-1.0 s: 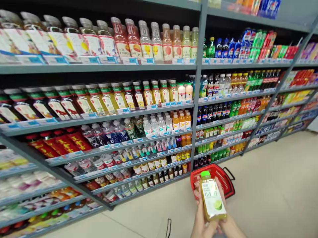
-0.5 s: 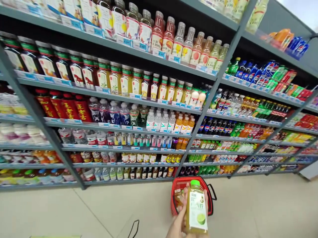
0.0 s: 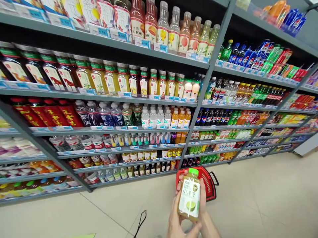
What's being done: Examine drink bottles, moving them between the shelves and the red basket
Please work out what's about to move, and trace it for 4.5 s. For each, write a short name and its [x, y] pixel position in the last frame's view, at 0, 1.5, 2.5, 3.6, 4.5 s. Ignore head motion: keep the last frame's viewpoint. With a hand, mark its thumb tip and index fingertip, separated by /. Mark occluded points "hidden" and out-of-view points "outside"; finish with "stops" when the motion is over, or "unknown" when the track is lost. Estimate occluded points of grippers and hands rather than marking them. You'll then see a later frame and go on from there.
lime juice bottle with green cap: [190, 196] [192, 196] [190, 197] [189, 198] [186, 184]
left hand: [196, 219]/[181, 190] [179, 206]/[200, 212] [185, 213]/[181, 205] [183, 216]/[191, 209] [183, 196]/[178, 184]
right hand: [198, 177]/[184, 174] [200, 172]/[190, 169] [196, 173]/[187, 174] [197, 173]/[190, 175] unknown

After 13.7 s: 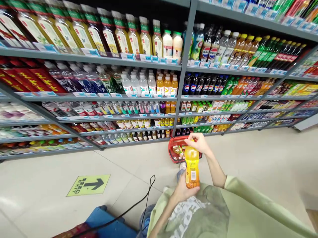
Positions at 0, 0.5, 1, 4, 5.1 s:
orange drink bottle with yellow label: [192, 165] [189, 168] [188, 168] [203, 165] [200, 163]
left hand: [199, 189]/[195, 176] [198, 191]/[193, 178] [196, 189]/[192, 177] [200, 183]/[198, 174] [196, 176]/[190, 172]
right hand: [184, 140]/[190, 144] [181, 141]/[187, 146] [179, 142]/[184, 146] [211, 145]/[200, 153] [216, 142]/[207, 133]

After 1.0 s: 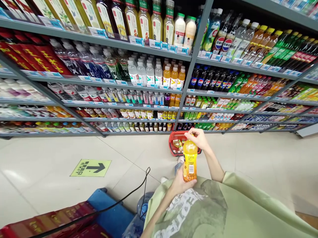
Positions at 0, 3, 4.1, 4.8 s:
orange drink bottle with yellow label: [190, 159] [205, 158] [201, 157] [201, 158]
left hand: [196, 180]/[193, 169] [201, 175]/[200, 167] [197, 168]/[191, 164] [186, 158]/[199, 169]
right hand: [184, 134]/[188, 138] [215, 140]/[204, 147] [220, 138]/[211, 128] [221, 137]/[211, 128]

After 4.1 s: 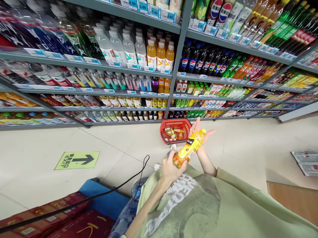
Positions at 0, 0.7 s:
left hand: [185, 160]/[179, 156] [173, 150]/[187, 160]

